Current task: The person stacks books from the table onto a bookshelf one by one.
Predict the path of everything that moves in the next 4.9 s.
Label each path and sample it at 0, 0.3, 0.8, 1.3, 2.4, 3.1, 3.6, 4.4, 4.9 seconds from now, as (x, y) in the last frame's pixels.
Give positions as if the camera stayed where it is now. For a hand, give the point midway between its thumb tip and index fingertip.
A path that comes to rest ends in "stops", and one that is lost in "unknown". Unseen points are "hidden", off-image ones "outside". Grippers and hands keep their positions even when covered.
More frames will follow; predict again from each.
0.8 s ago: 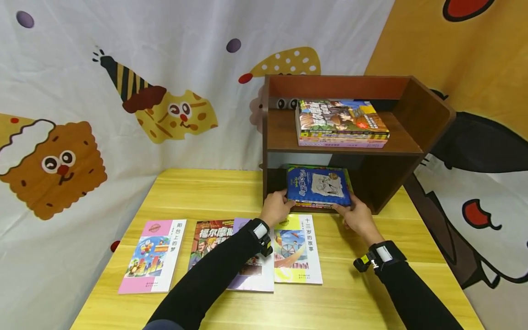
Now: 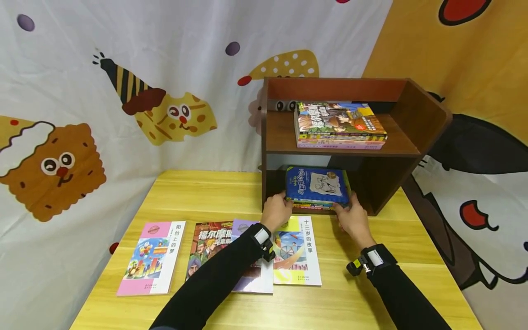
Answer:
pink and white book: (153, 257) (153, 257) (153, 257) (153, 257) (153, 256) (156, 252) (167, 231) (245, 212) (271, 216)
left hand: (293, 195) (299, 194) (269, 205) (256, 215) (155, 231) (153, 235) (168, 208) (245, 189) (269, 192)
right hand: (347, 196) (329, 203) (312, 213) (310, 219) (306, 229) (305, 232) (305, 231) (283, 220) (283, 222)

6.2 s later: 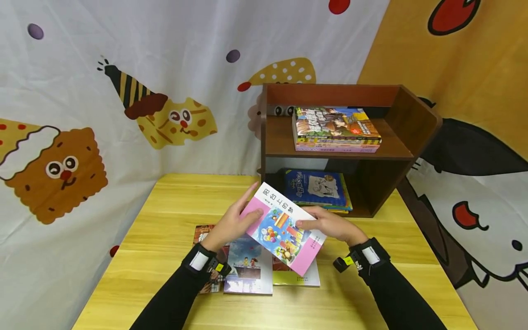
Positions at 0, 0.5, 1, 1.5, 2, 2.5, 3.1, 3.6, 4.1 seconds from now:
pink and white book: (283, 228) (280, 228) (279, 213) (272, 199) (277, 208) (290, 202) (332, 156) (341, 140) (342, 139)
left hand: (262, 198) (260, 201) (253, 192) (242, 187) (250, 195) (258, 187) (290, 138) (303, 126) (307, 138)
right hand: (296, 221) (301, 222) (313, 199) (323, 198) (317, 205) (332, 200) (382, 154) (387, 133) (387, 145)

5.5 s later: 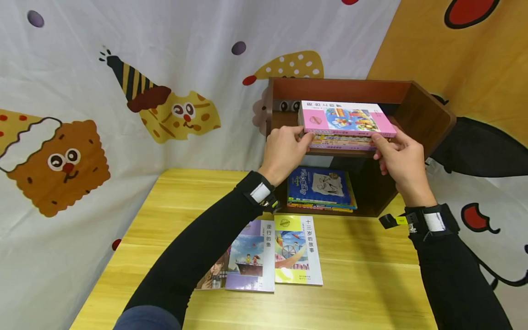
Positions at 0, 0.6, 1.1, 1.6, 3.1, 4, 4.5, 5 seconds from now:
red Sherlock Holmes book: (214, 274) (214, 274) (214, 274) (214, 274) (213, 255) (213, 239) (212, 215) (250, 207)
left hand: (315, 133) (311, 133) (295, 158) (258, 193) (210, 232) (204, 218) (206, 193) (244, 177)
right hand: (381, 134) (385, 133) (379, 156) (342, 193) (308, 230) (305, 232) (305, 222) (302, 195)

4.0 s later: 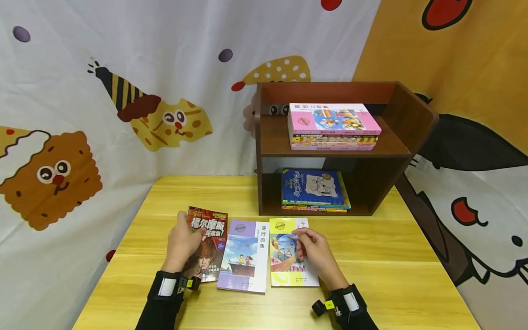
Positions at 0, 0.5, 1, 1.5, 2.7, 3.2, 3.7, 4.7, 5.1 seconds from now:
red Sherlock Holmes book: (205, 244) (201, 220) (233, 210) (250, 210) (261, 199) (281, 207) (280, 216) (271, 187) (267, 179)
left hand: (197, 224) (198, 199) (235, 181) (248, 184) (251, 181) (244, 177) (267, 192) (245, 176) (241, 174)
right hand: (300, 234) (299, 224) (294, 197) (291, 196) (286, 204) (306, 203) (304, 208) (319, 186) (317, 185)

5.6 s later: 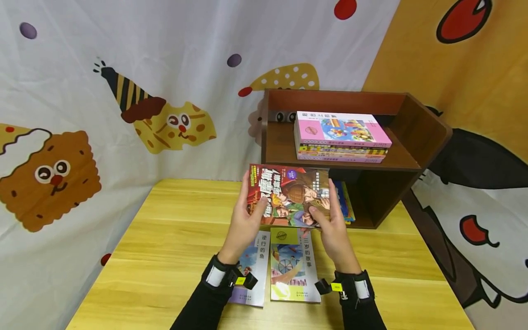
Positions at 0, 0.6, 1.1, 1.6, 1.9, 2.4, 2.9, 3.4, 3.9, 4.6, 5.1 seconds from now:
red Sherlock Holmes book: (289, 196) (307, 202) (315, 202) (318, 209) (317, 209) (317, 210) (318, 206) (317, 198) stops
left hand: (258, 184) (278, 195) (289, 193) (295, 201) (293, 207) (292, 218) (294, 212) (294, 208) (293, 205) (290, 204) (267, 211)
right hand: (325, 193) (341, 195) (346, 198) (347, 203) (346, 209) (344, 219) (344, 215) (342, 210) (340, 206) (344, 206) (316, 215)

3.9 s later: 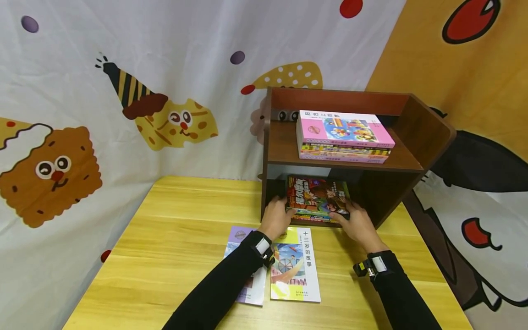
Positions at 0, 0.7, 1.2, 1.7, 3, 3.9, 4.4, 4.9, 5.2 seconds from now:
purple and white book: (253, 278) (253, 278) (253, 278) (253, 278) (250, 263) (293, 235) (303, 224) (306, 231) (305, 239)
left hand: (294, 205) (291, 203) (268, 210) (247, 232) (241, 232) (261, 201) (262, 189) (261, 190) (270, 201)
right hand: (342, 206) (345, 206) (317, 215) (297, 238) (293, 242) (284, 219) (297, 210) (301, 212) (299, 216)

